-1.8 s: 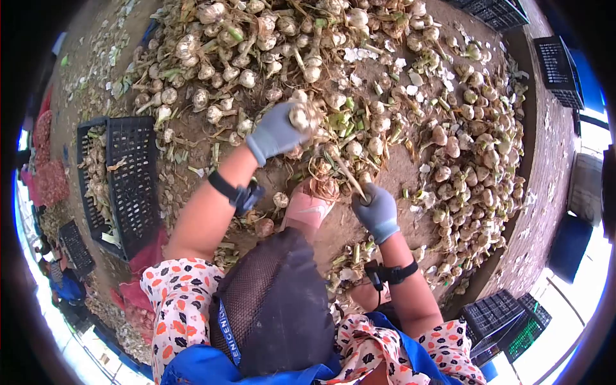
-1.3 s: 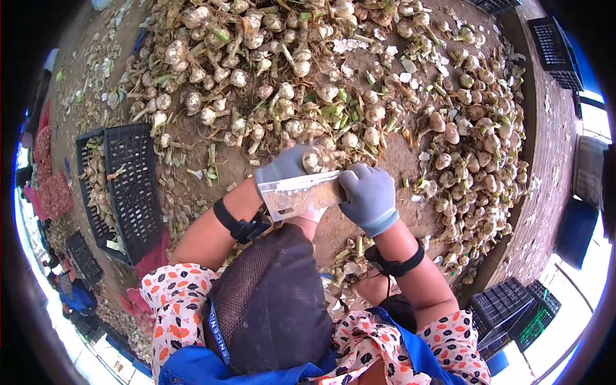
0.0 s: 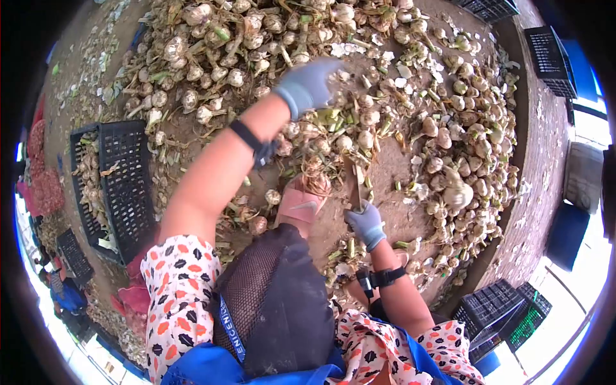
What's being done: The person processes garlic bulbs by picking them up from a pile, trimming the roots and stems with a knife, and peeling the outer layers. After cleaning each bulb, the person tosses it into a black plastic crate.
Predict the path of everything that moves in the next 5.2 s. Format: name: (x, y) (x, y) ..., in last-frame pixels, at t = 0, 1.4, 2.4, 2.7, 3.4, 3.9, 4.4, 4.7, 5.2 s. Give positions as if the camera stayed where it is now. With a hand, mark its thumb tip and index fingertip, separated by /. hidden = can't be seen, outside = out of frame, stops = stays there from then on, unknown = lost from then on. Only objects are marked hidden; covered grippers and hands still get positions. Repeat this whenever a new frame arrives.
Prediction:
cleaver knife: (355, 185) (369, 172) (350, 194) (353, 178) (319, 182) (371, 167) (362, 181) (348, 191) (357, 172)
garlic bulb: (300, 60) (328, 173) hidden hidden hidden hidden hidden hidden hidden
garlic bulb: hidden hidden hidden (297, 86) (321, 154) (316, 190) (336, 171) (503, 212) hidden
garlic bulb: (290, 130) (290, 130) (290, 130) (290, 130) (290, 130) (290, 130) (290, 130) (295, 133) (307, 138)
left hand: (332, 93)/(340, 67) (327, 190)/(338, 166) (307, 80)/(289, 56) (304, 101)/(284, 71) (329, 176)/(328, 173) (307, 204)/(313, 201) (331, 169)/(354, 145) (306, 126)/(310, 98) (318, 153)/(317, 131)
right hand: (345, 211)/(348, 210) (366, 181)/(371, 182) (338, 216)/(344, 217) (345, 203)/(349, 205) (348, 180)/(352, 176) (357, 197)/(360, 196) (349, 206)/(351, 203) (340, 215)/(343, 213) (351, 196)/(356, 194)

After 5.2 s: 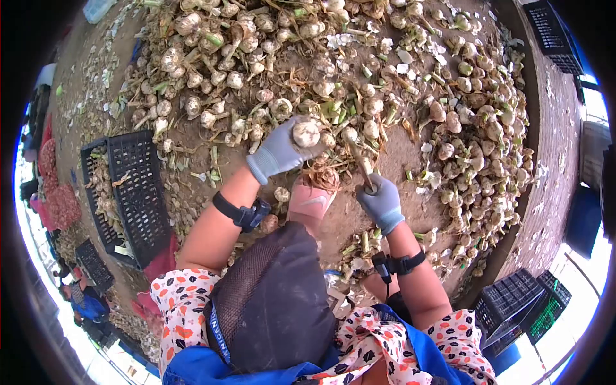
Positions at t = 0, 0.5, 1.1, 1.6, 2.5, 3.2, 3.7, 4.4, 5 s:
cleaver knife: (363, 164) (346, 147) (395, 182) (365, 180) (318, 179) (363, 141) (354, 172) (360, 180) (370, 174)
garlic bulb: (306, 133) (322, 182) (307, 176) (405, 163) hidden hidden hidden hidden hidden
garlic bulb: (312, 125) (312, 125) (312, 125) (312, 125) (310, 151) (315, 179) (324, 185) (489, 174) hidden
left hand: (318, 147)/(317, 125) (329, 194)/(335, 174) (313, 202)/(304, 193) (331, 179)/(345, 120) (314, 152)/(320, 143) (322, 201)/(331, 173) (313, 202)/(318, 197) (292, 140)/(322, 106) (306, 131)/(299, 117)
right hand: (358, 189)/(363, 186) (363, 169)/(369, 167) (350, 196)/(355, 195) (348, 205)/(352, 204) (339, 191)/(348, 183) (377, 168)/(382, 167) (350, 195)/(356, 191) (355, 205)/(361, 204) (362, 199)/(368, 200)

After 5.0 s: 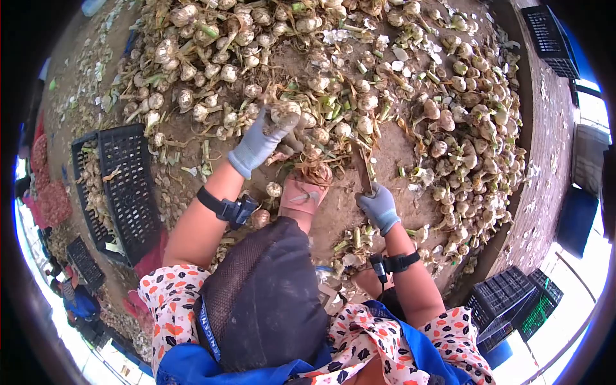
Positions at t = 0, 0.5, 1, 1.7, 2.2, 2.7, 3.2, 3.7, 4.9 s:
cleaver knife: (364, 169) (300, 185) (358, 152) (371, 166) (358, 174) (362, 166) (309, 183) (375, 146) (378, 174)
garlic bulb: (284, 114) (312, 156) (312, 181) hidden hidden hidden hidden hidden hidden
garlic bulb: (306, 120) (306, 120) (306, 120) (306, 120) (306, 123) (306, 126) (320, 159) (315, 184) (446, 151)
left hand: (301, 124)/(294, 111) (321, 170)/(321, 161) (320, 193)/(327, 179) (265, 142)/(267, 125) (311, 125)/(297, 104) (317, 140)/(311, 124) (329, 179)/(330, 162) (323, 176)/(339, 181) (350, 134)/(373, 127)
right hand: (355, 195)/(361, 195) (336, 184)/(341, 178) (361, 175)/(367, 175) (356, 192)/(359, 191) (346, 201)/(351, 201) (354, 192)/(356, 189) (345, 181)/(349, 175) (347, 176)/(340, 178) (360, 197)/(363, 198)

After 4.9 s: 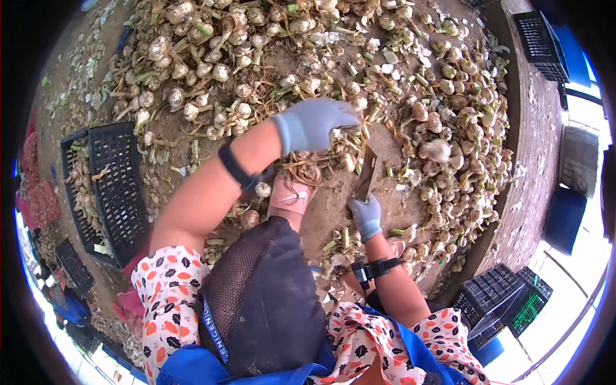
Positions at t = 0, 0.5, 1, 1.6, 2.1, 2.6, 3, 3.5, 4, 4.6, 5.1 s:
cleaver knife: (367, 174) (363, 164) (296, 177) (364, 144) (388, 140) (364, 154) (334, 160) (360, 180) (371, 158) (335, 174) (364, 159)
garlic bulb with green stem: hidden (287, 124) (305, 155) (305, 186) (304, 174) (298, 182) (297, 200) hidden hidden hidden hidden
garlic bulb: (359, 103) (359, 103) (359, 103) (359, 103) (359, 103) (359, 103) (359, 103) (347, 116) (334, 132) (323, 153) (324, 167)
left hand: (342, 134)/(363, 127) (298, 140)/(287, 116) (313, 166)/(314, 160) (313, 202)/(331, 188) (313, 177)/(311, 175) (309, 192)/(308, 183) (300, 194)/(313, 194) (355, 120)/(381, 114) (330, 131)/(330, 124) (331, 177)/(335, 160) (320, 191)/(333, 167)
right hand: (349, 197)/(352, 198) (347, 189)/(350, 191) (323, 182)/(331, 174) (335, 177)/(323, 177) (349, 161)/(352, 168) (354, 179)/(356, 179) (331, 187)/(334, 186) (344, 205)/(348, 205) (349, 180)/(347, 182) (348, 182)/(356, 176) (363, 173)/(369, 173)

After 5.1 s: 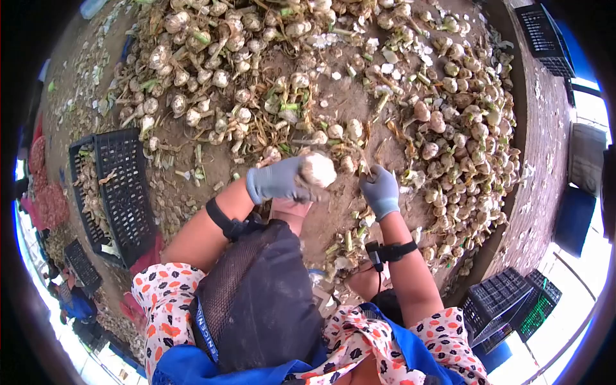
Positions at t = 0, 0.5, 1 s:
cleaver knife: (364, 162) (349, 176) (369, 172)
garlic bulb: (318, 170) (317, 193) (297, 200)
left hand: (314, 195)/(329, 170) (301, 214)/(313, 204) (295, 220)/(300, 216)
right hand: (363, 175)/(370, 175) (338, 201)/(345, 200) (361, 187)/(365, 185)

